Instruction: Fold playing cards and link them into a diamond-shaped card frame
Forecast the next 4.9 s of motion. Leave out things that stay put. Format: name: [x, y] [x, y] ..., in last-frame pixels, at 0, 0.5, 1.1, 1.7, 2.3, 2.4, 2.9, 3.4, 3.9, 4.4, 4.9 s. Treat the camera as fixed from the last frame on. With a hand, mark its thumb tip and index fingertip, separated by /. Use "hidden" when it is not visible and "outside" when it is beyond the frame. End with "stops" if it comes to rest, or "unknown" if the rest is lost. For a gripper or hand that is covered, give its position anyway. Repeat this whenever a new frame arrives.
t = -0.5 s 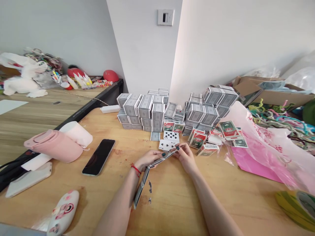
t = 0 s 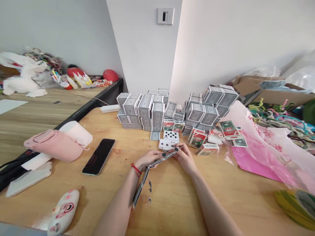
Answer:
linked strip of folded playing cards: [147, 170] [159, 167] [165, 176] [166, 177] [166, 176] [166, 176] [166, 175] [166, 176] [165, 177] [165, 177] [163, 180]
black-suited playing card: [172, 151] [184, 147] [185, 146] [184, 147] [184, 147] [184, 147] [184, 147] [183, 146] [183, 147] hidden hidden
left hand: [166, 155]/[165, 161] [165, 159]/[167, 155] [172, 164]/[174, 164] [174, 162]/[176, 161] [174, 162]/[175, 160] [174, 161]/[175, 160] [174, 156]/[183, 164] [173, 153]/[182, 163] [172, 153]/[181, 163] stops
right hand: [178, 149]/[179, 149] [189, 147]/[191, 140] [183, 145]/[185, 139] [183, 145]/[183, 140] [181, 146]/[183, 141] [181, 146]/[183, 141] [181, 146]/[183, 138] [181, 144]/[177, 143] [180, 146]/[175, 145] [181, 145]/[176, 144] [182, 146]/[179, 149]

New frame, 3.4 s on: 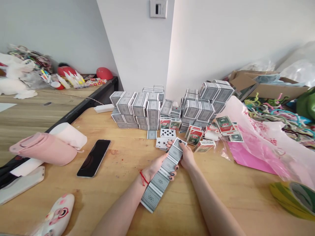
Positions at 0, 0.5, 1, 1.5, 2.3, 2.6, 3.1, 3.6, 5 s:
linked strip of folded playing cards: [163, 176] [162, 176] [162, 177] [161, 179] [157, 152] [159, 142] [149, 152] stops
left hand: [169, 151]/[179, 162] [168, 152]/[177, 162] [168, 151]/[177, 161] [168, 153]/[177, 162] [155, 143]/[168, 151] [151, 146]/[152, 143] [145, 139]/[151, 136] [143, 138]/[149, 136] [143, 138]/[150, 140]
right hand: [178, 142]/[174, 141] [177, 144]/[172, 144] [178, 143]/[173, 143] [178, 144]/[176, 148] [181, 144]/[180, 141] [172, 150]/[171, 145] [157, 165]/[153, 161] [155, 162]/[153, 166] [156, 161]/[157, 166]

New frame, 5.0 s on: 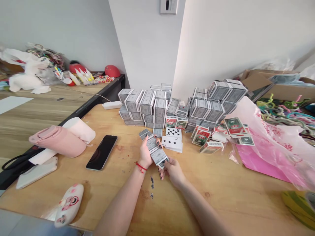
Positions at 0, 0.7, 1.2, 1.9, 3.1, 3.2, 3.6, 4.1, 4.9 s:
linked strip of folded playing cards: [155, 149] [155, 149] [155, 151] [151, 144] [155, 154] [153, 152] [151, 147] [151, 151] [149, 146]
left hand: [149, 136]/[156, 138] [149, 137]/[155, 139] [151, 139]/[156, 141] [145, 134]/[154, 141] [164, 149]/[163, 154] [166, 149]/[165, 156] [172, 150]/[172, 157] [172, 151]/[173, 160] [167, 145]/[169, 160]
right hand: [161, 159]/[162, 164] [161, 160]/[162, 162] [160, 162]/[162, 164] [167, 156]/[166, 151] [176, 149]/[178, 159] [178, 148]/[177, 159] [178, 147]/[170, 143] [180, 146]/[170, 150] [176, 149]/[171, 152]

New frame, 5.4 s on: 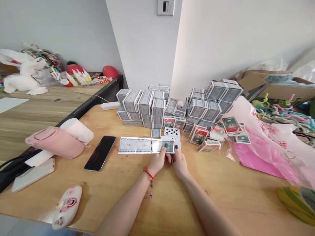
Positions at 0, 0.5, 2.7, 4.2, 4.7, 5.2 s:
linked strip of folded playing cards: [147, 146] [147, 149] [157, 166] [152, 154] stops
left hand: [167, 146]/[169, 162] [168, 149]/[170, 163] [166, 148]/[174, 154] [153, 136]/[155, 135] stops

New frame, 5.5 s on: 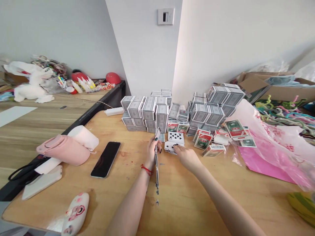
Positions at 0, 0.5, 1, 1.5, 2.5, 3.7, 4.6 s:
linked strip of folded playing cards: [157, 159] [153, 154] [149, 153] [151, 155] [154, 155] [163, 155] [158, 149]
five of spades playing card: [172, 147] [180, 152] [173, 169] [174, 173] [183, 158] stops
left hand: [157, 141]/[159, 141] [147, 139]/[153, 141] [141, 140]/[149, 140] [142, 141]/[151, 141] [147, 141]/[150, 136] [160, 142]/[163, 143] [162, 148]/[163, 144]
right hand: [180, 153]/[173, 149] [180, 153]/[179, 152] [175, 167]/[169, 164] [176, 171]/[169, 170] [186, 157]/[188, 156] [167, 172]/[171, 158] [181, 159]/[187, 150]

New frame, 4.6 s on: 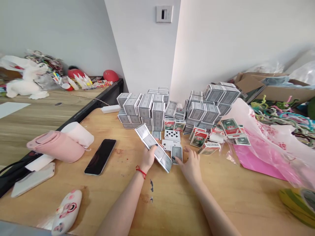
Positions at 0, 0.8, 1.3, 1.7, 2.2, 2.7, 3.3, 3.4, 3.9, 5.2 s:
linked strip of folded playing cards: [154, 147] [147, 142] [147, 143] stops
five of spades playing card: [177, 155] [185, 149] [180, 155] stops
left hand: [158, 146]/[158, 141] [150, 141]/[148, 135] [151, 141]/[149, 136] stops
right hand: [176, 157]/[183, 148] [182, 153]/[184, 163] [181, 155]/[181, 154] [180, 163]/[175, 150] [182, 164]/[177, 150] [181, 164]/[177, 150] [181, 163]/[177, 150] [182, 163]/[178, 150] [181, 163]/[177, 150] [176, 162]/[176, 149]

